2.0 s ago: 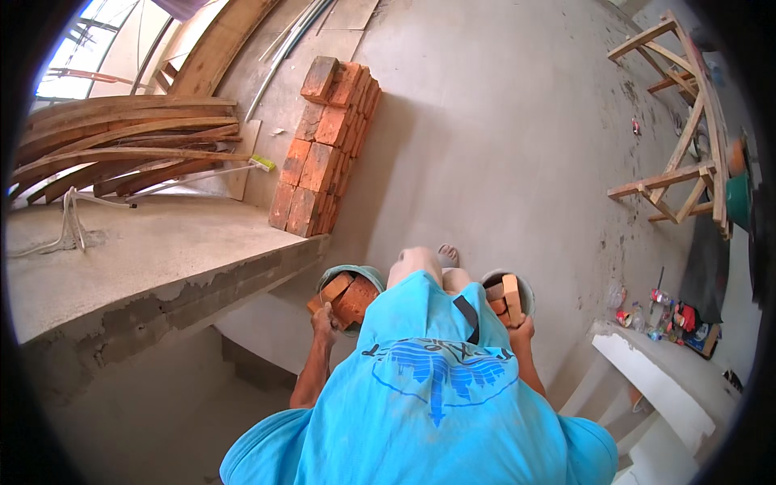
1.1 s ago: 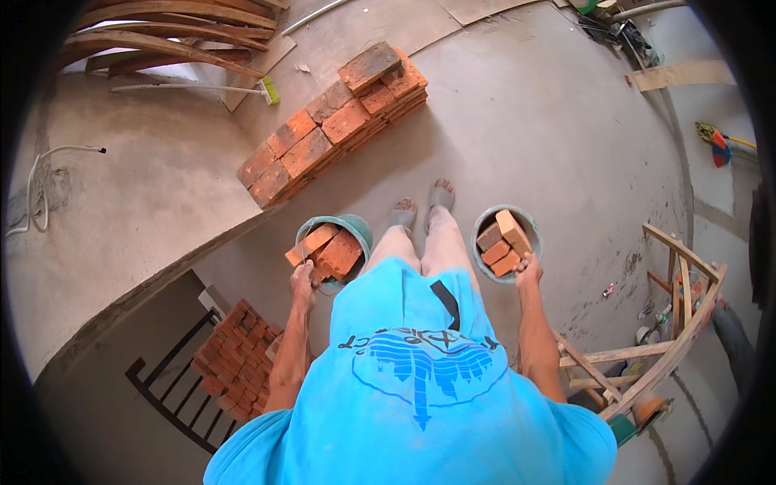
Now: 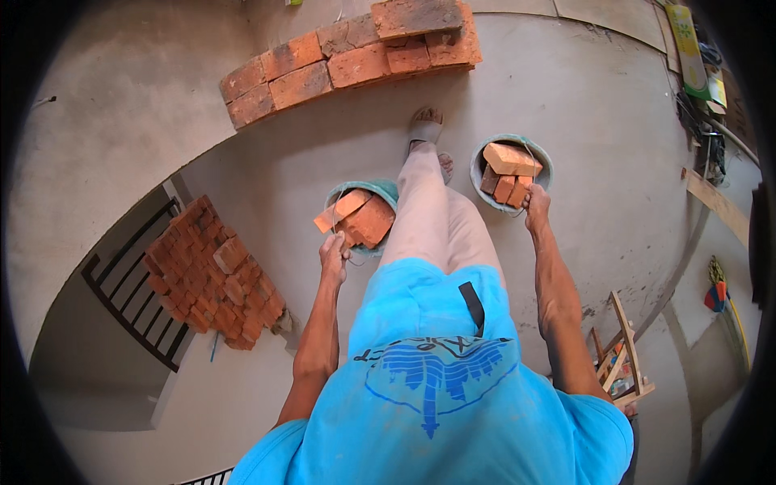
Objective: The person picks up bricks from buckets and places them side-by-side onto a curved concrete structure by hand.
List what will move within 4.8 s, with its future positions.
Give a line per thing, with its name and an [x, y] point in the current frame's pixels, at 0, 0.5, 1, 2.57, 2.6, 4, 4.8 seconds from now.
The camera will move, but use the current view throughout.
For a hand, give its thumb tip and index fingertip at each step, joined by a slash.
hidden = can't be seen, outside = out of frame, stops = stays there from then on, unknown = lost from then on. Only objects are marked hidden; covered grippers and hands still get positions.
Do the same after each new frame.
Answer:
teal plastic bucket: [364, 217] [362, 171] [371, 155] stops
teal plastic bucket: [510, 173] [504, 149] stops
pale tan brick: [512, 160] [502, 140] [505, 141] [505, 143] [506, 143] [453, 92] [440, 56]
orange brick with white specks: [342, 210] [342, 163] [352, 145] stops
red-orange brick: [367, 222] [367, 178] [372, 161] stops
orange brick with pale marks: [349, 235] [349, 187] [357, 168] stops
darkened brown brick: [490, 181] [485, 163] [489, 163] hidden hidden [492, 151] [492, 151]
red-orange brick: [504, 188] [500, 167] [506, 167] hidden hidden [507, 152] [507, 152]
orange brick: [520, 192] [515, 165] [520, 163] stops
left hand: [341, 232]/[341, 241] [343, 188]/[343, 199] [353, 164]/[353, 172] [471, 163]/[470, 156] [471, 162]/[470, 154] [470, 116]/[431, 90] [422, 79]/[429, 33]
right hand: [531, 184]/[527, 188] [517, 164]/[518, 170] [523, 165]/[524, 170] [505, 142]/[506, 158] [504, 141]/[506, 158] [439, 149]/[456, 138] [466, 262]/[466, 256]

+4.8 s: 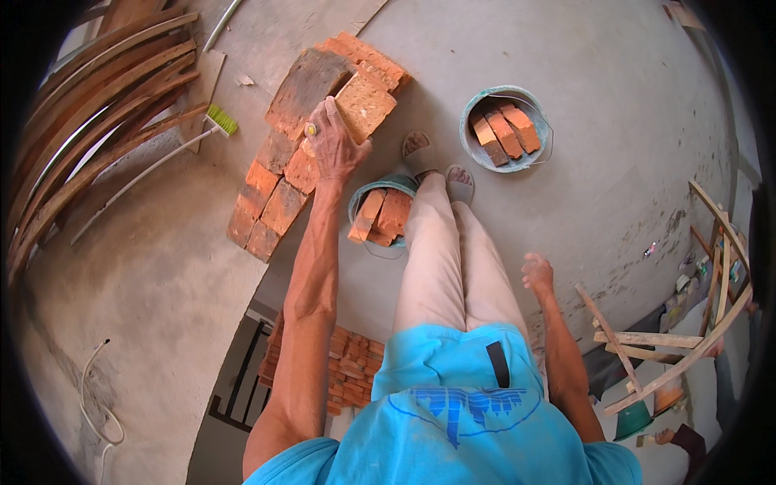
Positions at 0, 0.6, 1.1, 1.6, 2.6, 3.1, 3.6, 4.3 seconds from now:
pale tan brick: [360, 108] [358, 103] [356, 103] [346, 115] stops
left hand: [366, 138]/[330, 97] [364, 136]/[329, 97] [366, 136]/[326, 98] [349, 203]/[316, 191] [443, 315]/[439, 309] [385, 292]/[380, 282] [348, 272]/[353, 265] [362, 220]/[379, 222]
right hand: [527, 264]/[526, 256] [523, 268]/[520, 259] [519, 251]/[516, 242] [526, 232]/[522, 223] [572, 190]/[565, 180] [488, 176]/[481, 169] [409, 263]/[395, 250] [402, 255]/[388, 250]

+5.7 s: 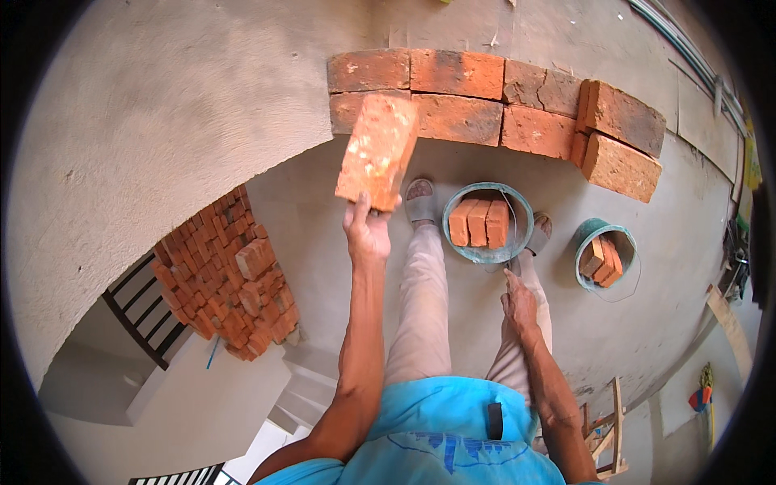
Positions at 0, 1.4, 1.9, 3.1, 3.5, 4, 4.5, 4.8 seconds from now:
orange brick with white specks: [377, 150] [342, 95] stops
left hand: [364, 193]/[363, 178] [346, 132]/[335, 135] [386, 163]/[381, 158] [497, 242]/[475, 231] [472, 248]/[451, 241] [482, 233]/[463, 226] [479, 227]/[469, 222] [480, 227]/[472, 223]
right hand: [507, 297]/[508, 269] [497, 290]/[498, 281] [495, 288]/[496, 275] [506, 297]/[506, 283] [508, 294]/[506, 283] [498, 275]/[506, 247] [510, 255]/[508, 254] [513, 253]/[527, 239]

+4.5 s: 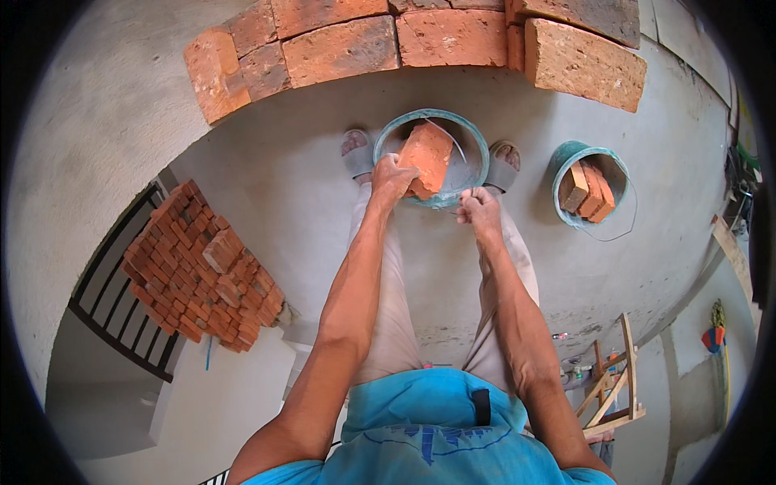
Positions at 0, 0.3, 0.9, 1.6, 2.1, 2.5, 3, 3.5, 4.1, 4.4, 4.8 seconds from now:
red-orange brick: [424, 158] [425, 157] [363, 191] [266, 51] [274, 55] [280, 53] [274, 54] [268, 55] [270, 49] [263, 50] [262, 50]
left hand: [418, 172]/[409, 167] [419, 171]/[411, 168] [338, 225]/[336, 209] [250, 100]/[255, 83] [235, 130]/[256, 132] [225, 114]/[263, 109] [231, 105]/[263, 94] [233, 103]/[268, 82] [237, 101]/[270, 78] [235, 100]/[266, 77] [237, 94]/[266, 73]
right hand: [464, 199]/[462, 197] [469, 195]/[487, 175] [468, 199]/[493, 174] [466, 218]/[480, 190] [422, 206]/[422, 184] [304, 94]/[307, 51] [285, 83]/[294, 46] [291, 74]/[301, 43] [299, 68]/[304, 43] [299, 71]/[302, 28] [302, 71]/[300, 24]

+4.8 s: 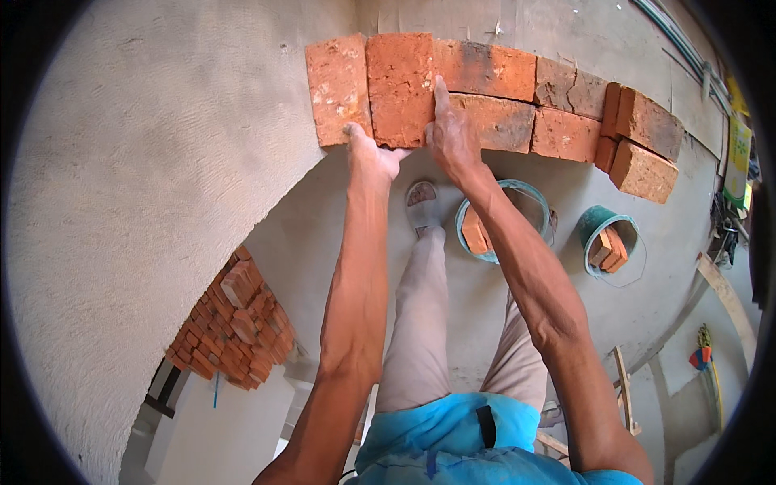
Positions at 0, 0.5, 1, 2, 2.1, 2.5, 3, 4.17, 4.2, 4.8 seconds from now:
orange brick: [492, 220] [492, 220] [492, 220] [489, 216] [488, 217] [500, 257] [512, 148] [471, 94] [469, 94] [463, 92]
left hand: [345, 124]/[373, 110] [357, 129]/[372, 140] [404, 82]/[354, 42] [396, 54]/[349, 29] [399, 50]/[346, 26] [407, 54]/[352, 29] [410, 55]/[360, 32] [410, 55]/[371, 33] [410, 55]/[371, 33] [407, 55]/[365, 31]
right hand: [435, 126]/[445, 79] [453, 147]/[458, 107] [479, 277]/[483, 257] [479, 219]/[498, 222] [481, 220]/[498, 222] [502, 280]/[510, 262] [512, 213]/[541, 154] [487, 90]/[507, 55] [486, 90]/[505, 55] [494, 233]/[505, 218]

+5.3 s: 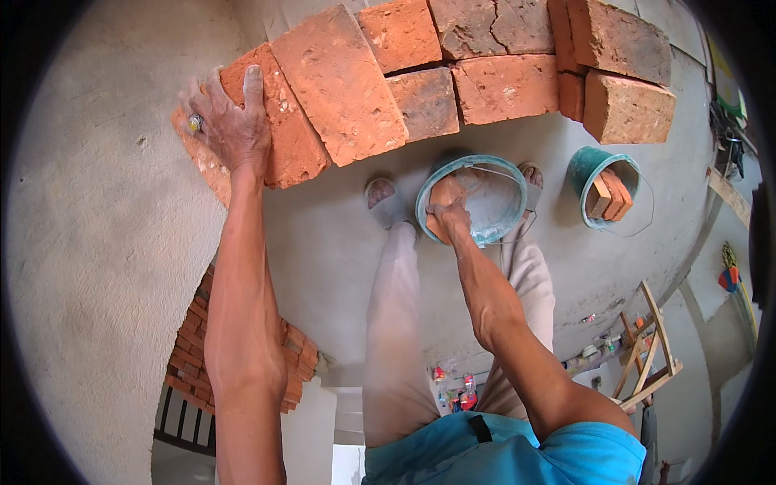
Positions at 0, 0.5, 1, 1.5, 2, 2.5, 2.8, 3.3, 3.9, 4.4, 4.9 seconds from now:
orange brick with pale marks: [444, 204] [486, 260] [422, 51] [421, 64] stops
left hand: [258, 72]/[215, 70] [266, 74]/[220, 71] [270, 70]/[225, 69] [272, 71]/[228, 70] [274, 71]/[228, 71] [264, 76]/[223, 75] [262, 74]/[224, 70] [257, 65]/[204, 61] [431, 47]/[329, 30] unknown
right hand: [429, 209]/[465, 196] [497, 304]/[507, 237] [409, 119]/[453, 46] [415, 27]/outside [342, 33]/outside [326, 55]/[313, 19] [385, 196]/[364, 151] [577, 236]/[586, 217] [586, 198]/[592, 192] [590, 186]/[594, 185] [587, 188]/[592, 186]

